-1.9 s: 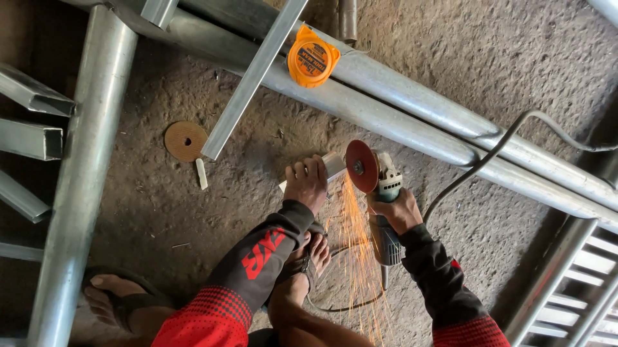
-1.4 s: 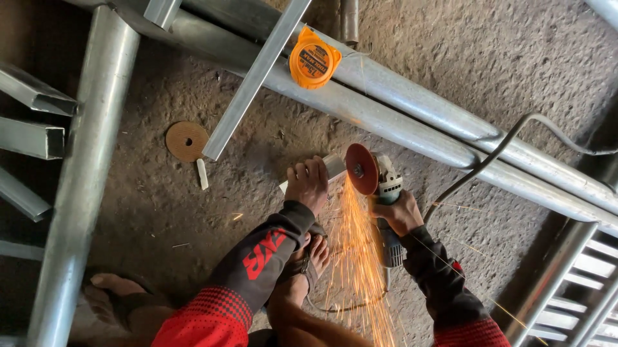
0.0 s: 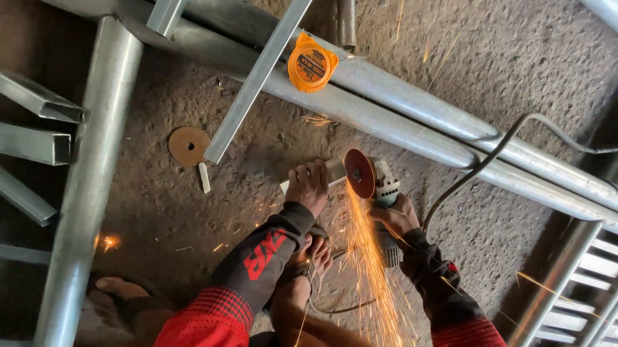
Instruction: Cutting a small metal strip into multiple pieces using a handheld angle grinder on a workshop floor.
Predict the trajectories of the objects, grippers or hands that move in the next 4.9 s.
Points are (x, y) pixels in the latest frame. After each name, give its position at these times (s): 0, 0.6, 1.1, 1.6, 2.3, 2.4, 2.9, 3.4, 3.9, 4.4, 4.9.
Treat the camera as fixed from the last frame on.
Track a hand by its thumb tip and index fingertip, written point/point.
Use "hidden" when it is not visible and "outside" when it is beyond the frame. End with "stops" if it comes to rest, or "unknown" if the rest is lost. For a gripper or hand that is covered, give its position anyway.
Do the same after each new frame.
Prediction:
angle grinder with red disc: (383, 202) (383, 214) (379, 212) (386, 210) (379, 225) (377, 211) (378, 199) (381, 201) (382, 196) stops
short galvanized metal strip: (314, 177) (302, 166) (305, 163) (293, 158) (289, 162) (306, 148) (307, 152) (307, 155) stops
left hand: (319, 174)/(317, 159) (301, 158)/(300, 161) (304, 159)/(305, 155) (293, 175)/(283, 160) (282, 155)/(285, 154) (300, 150)/(305, 148) (311, 148)/(307, 151) (311, 153)/(309, 149) (311, 156)/(311, 148) (313, 157)/(313, 148) (315, 161)/(314, 145)
right hand: (362, 202)/(373, 203) (359, 225)/(375, 217) (356, 223)/(371, 214) (361, 219)/(377, 213) (353, 227)/(370, 218) (351, 223)/(368, 214) (354, 209)/(372, 199) (359, 206)/(375, 197) (369, 208)/(377, 199) (364, 204)/(378, 191) (360, 202)/(377, 193)

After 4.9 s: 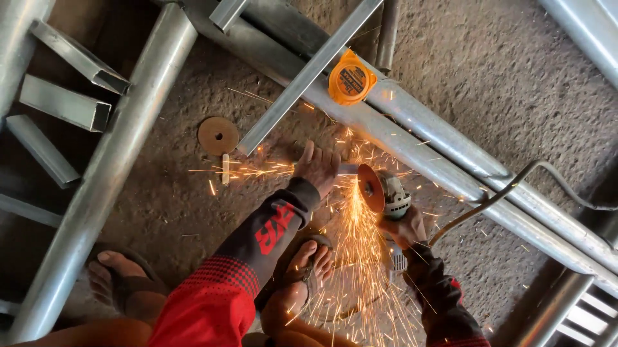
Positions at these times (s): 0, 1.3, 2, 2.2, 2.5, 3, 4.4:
angle grinder with red disc: (393, 212) (389, 212) (392, 212) (393, 211) (394, 211) (393, 214) (388, 224)
short galvanized metal strip: (325, 168) (326, 181) (326, 182) (325, 183) (326, 183) (326, 183) (327, 168)

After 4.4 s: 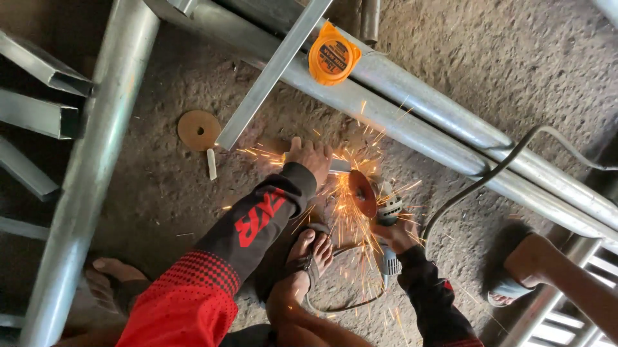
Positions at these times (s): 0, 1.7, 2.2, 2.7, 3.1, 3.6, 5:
angle grinder with red disc: (385, 218) hidden (390, 245) (385, 220) (385, 219) (384, 220) (386, 211)
short galvanized metal strip: (319, 163) (333, 164) (324, 202) (320, 158) stops
left hand: (321, 159)/(321, 152) (330, 157)/(333, 145) (325, 191)/(325, 180) (320, 151)/(317, 155) (320, 153)/(318, 154) (323, 159)/(320, 148) (323, 161)/(321, 148)

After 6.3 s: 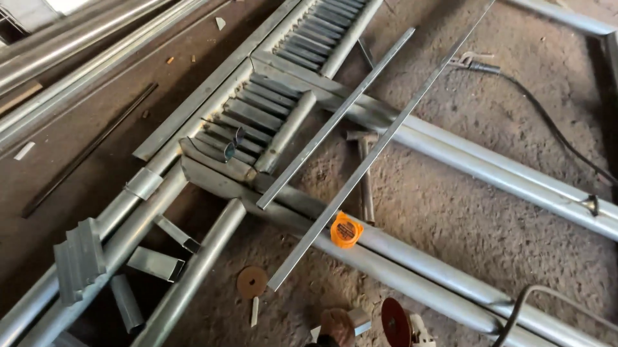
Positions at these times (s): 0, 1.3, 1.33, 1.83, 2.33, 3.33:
angle grinder with red disc: hidden (397, 271) (397, 271) (399, 272) (399, 272) (403, 288)
short galvanized metal strip: (342, 327) (338, 244) (337, 244) (339, 244) (337, 244) (330, 234)
left hand: (337, 270)/(332, 267) (341, 242)/(336, 230) (341, 242)/(336, 230) (341, 242)/(335, 229) (343, 243)/(337, 229) (332, 227)/(331, 225)

